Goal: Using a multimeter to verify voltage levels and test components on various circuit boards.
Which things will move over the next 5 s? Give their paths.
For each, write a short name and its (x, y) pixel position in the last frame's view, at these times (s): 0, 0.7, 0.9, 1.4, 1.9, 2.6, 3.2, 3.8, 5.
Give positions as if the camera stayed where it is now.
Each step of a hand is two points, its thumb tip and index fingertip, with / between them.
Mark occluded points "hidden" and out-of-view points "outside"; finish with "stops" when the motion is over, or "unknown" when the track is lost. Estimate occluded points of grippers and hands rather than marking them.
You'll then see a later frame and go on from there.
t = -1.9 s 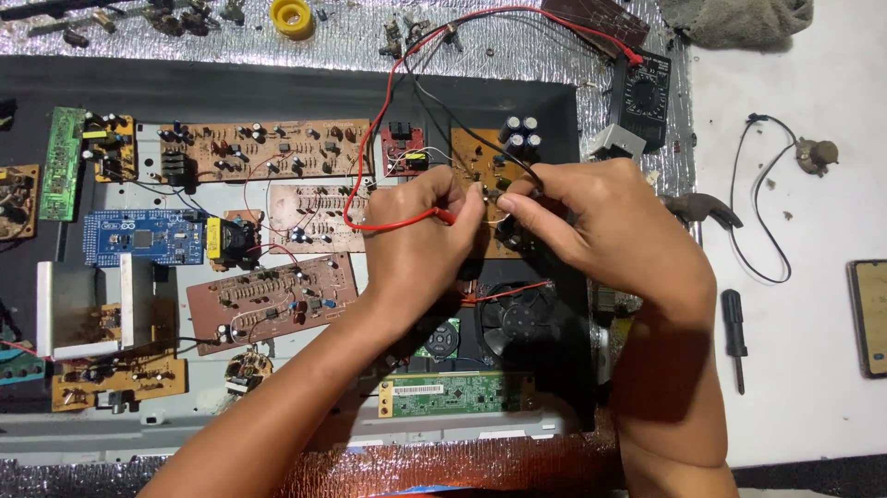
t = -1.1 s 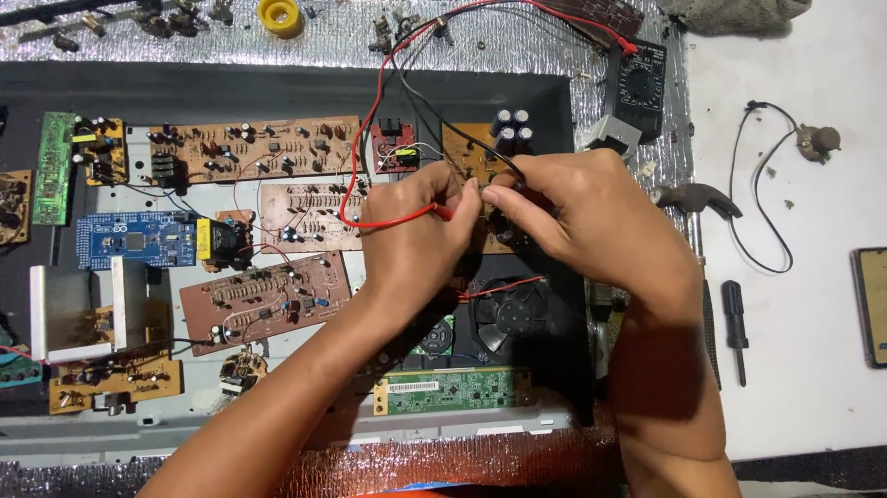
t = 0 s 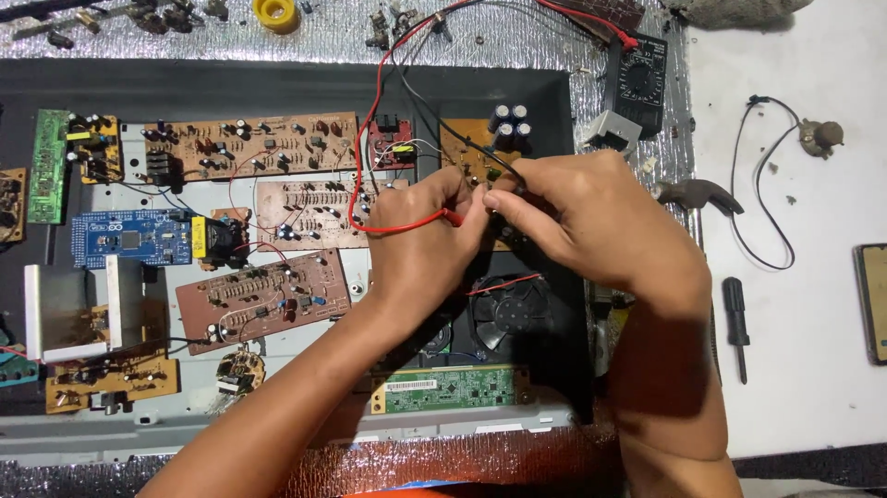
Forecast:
red multimeter probe: (455, 217) (449, 208) (457, 207) (466, 206) (465, 202) (474, 199) (455, 168) (463, 161) (446, 167)
black multimeter probe: (510, 187) (530, 197) (533, 193) (542, 187) (546, 189) (554, 187) (583, 167) (578, 154) (589, 147)
left hand: (478, 194)/(458, 224) (475, 179)/(453, 216) (481, 179)/(458, 214) (484, 180)/(468, 212) (482, 179)/(466, 211) (489, 178)/(472, 207) (487, 136)/(465, 173) (491, 131)/(471, 168) (480, 138)/(461, 177)
right hand: (499, 201)/(517, 199) (523, 191)/(533, 184) (524, 194)/(536, 185) (528, 196)/(535, 192) (532, 198)/(538, 195) (544, 195)/(547, 182) (593, 163)/(590, 148) (575, 147)/(575, 137) (567, 149)/(564, 146)

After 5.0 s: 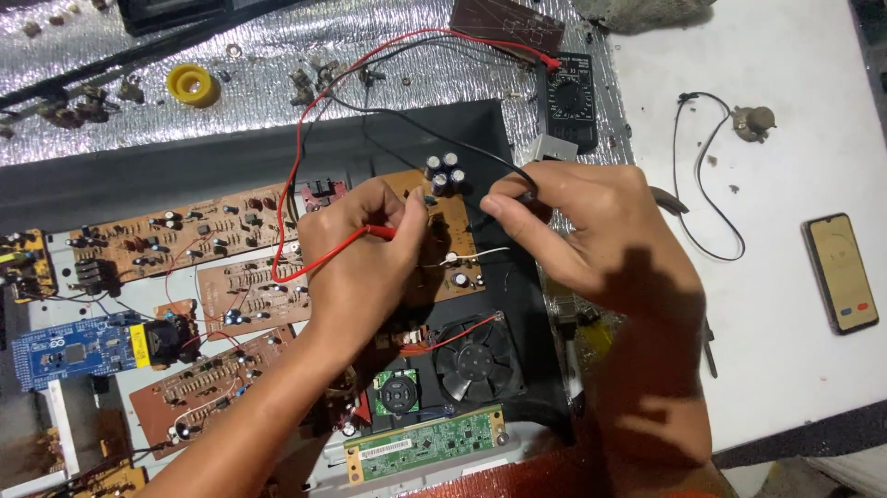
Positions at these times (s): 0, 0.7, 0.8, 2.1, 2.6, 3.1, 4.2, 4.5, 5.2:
red multimeter probe: (384, 232) (373, 225) (370, 222) (378, 204) (379, 204) (383, 205) (380, 207) (366, 205) (347, 228)
black multimeter probe: (513, 202) (471, 201) (473, 190) (450, 186) (453, 189) (457, 192) (457, 190) (461, 190) (430, 212)
left hand: (413, 198)/(400, 239) (398, 189)/(384, 231) (397, 186)/(384, 230) (396, 171)/(386, 208) (398, 169)/(388, 208) (401, 172)/(391, 207) (400, 175)/(390, 212) (392, 170)/(381, 208) (370, 193)/(361, 228)
right hand: (492, 209)/(490, 203) (464, 198)/(465, 192) (467, 185)/(468, 175) (440, 191)/(442, 171) (444, 189)/(446, 170) (450, 195)/(449, 186) (446, 194)/(451, 184) (452, 190)/(449, 179) (416, 216)/(421, 210)

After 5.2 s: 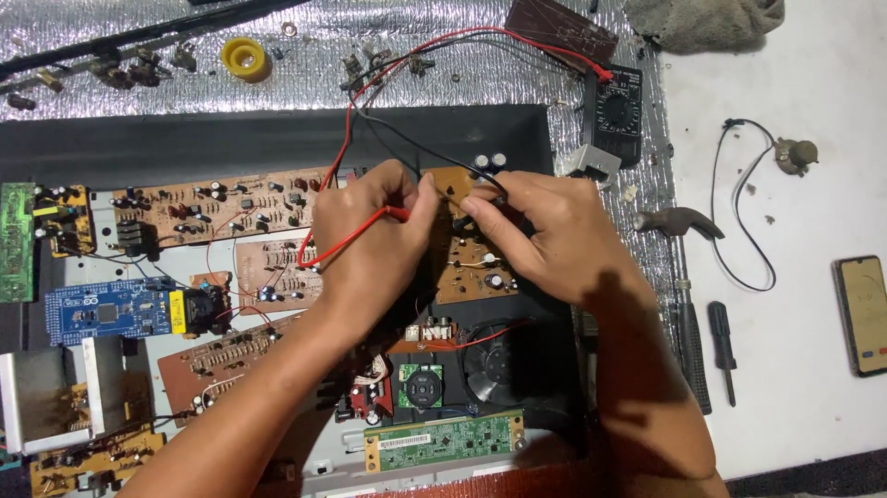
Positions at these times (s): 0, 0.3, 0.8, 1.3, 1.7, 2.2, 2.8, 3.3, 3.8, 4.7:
black multimeter probe: (485, 205) (485, 205) (486, 205) (486, 203) (483, 204) (482, 213) (479, 215) (479, 214) (476, 221) (481, 213)
left hand: (425, 181)/(412, 215) (430, 185)/(417, 219) (428, 184)/(416, 219) (428, 185)/(415, 219) (428, 185)/(414, 218) (426, 190)/(409, 225) (426, 197)/(408, 232) (426, 199)/(407, 234) (424, 200)/(408, 233) (417, 188)/(402, 223)
right hand: (473, 207)/(475, 203) (474, 208)/(476, 199) (475, 208)/(478, 202) (473, 207)/(479, 203) (472, 207)/(478, 205) (470, 218)/(474, 219) (468, 217)/(473, 215) (469, 216)/(473, 214) (465, 224)/(467, 223) (469, 214)/(470, 210)

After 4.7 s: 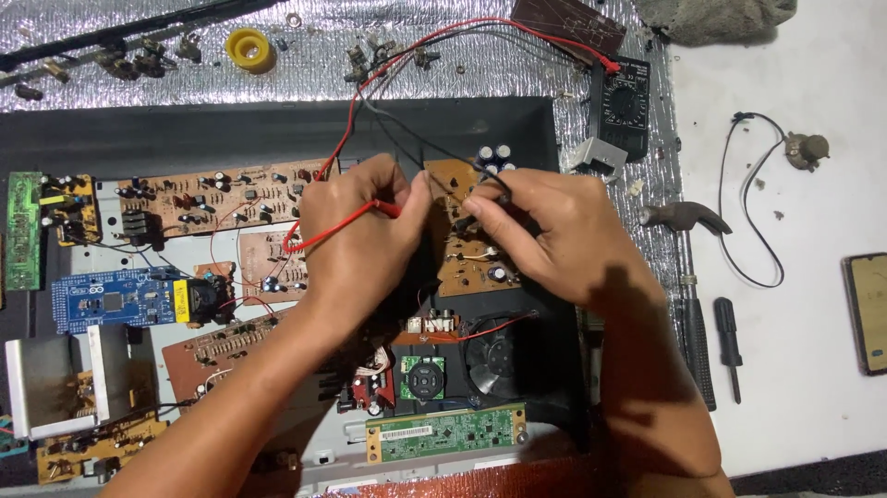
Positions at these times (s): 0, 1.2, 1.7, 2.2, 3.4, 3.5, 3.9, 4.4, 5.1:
red multimeter probe: (389, 209) (396, 196) (395, 206) (395, 221) (290, 210) (286, 200) (274, 170) (298, 182) (326, 176)
black multimeter probe: (485, 206) (483, 190) (489, 196) (495, 214) (512, 165) (500, 177) (418, 172) (368, 173) (371, 179)
left hand: (420, 180)/(405, 216) (423, 165)/(408, 201) (426, 173)/(409, 210) (425, 191)/(411, 229) (325, 229)/(297, 237) (323, 240)/(300, 247) (304, 128)/(287, 166) (325, 148)/(317, 192) (350, 152)/(339, 192)
right hand: (473, 207)/(473, 202) (472, 192)/(477, 178) (478, 195)/(478, 186) (483, 215)/(480, 213) (533, 154)/(525, 147) (519, 166)/(506, 172) (423, 160)/(419, 167) (361, 160)/(370, 170) (364, 174)/(373, 186)

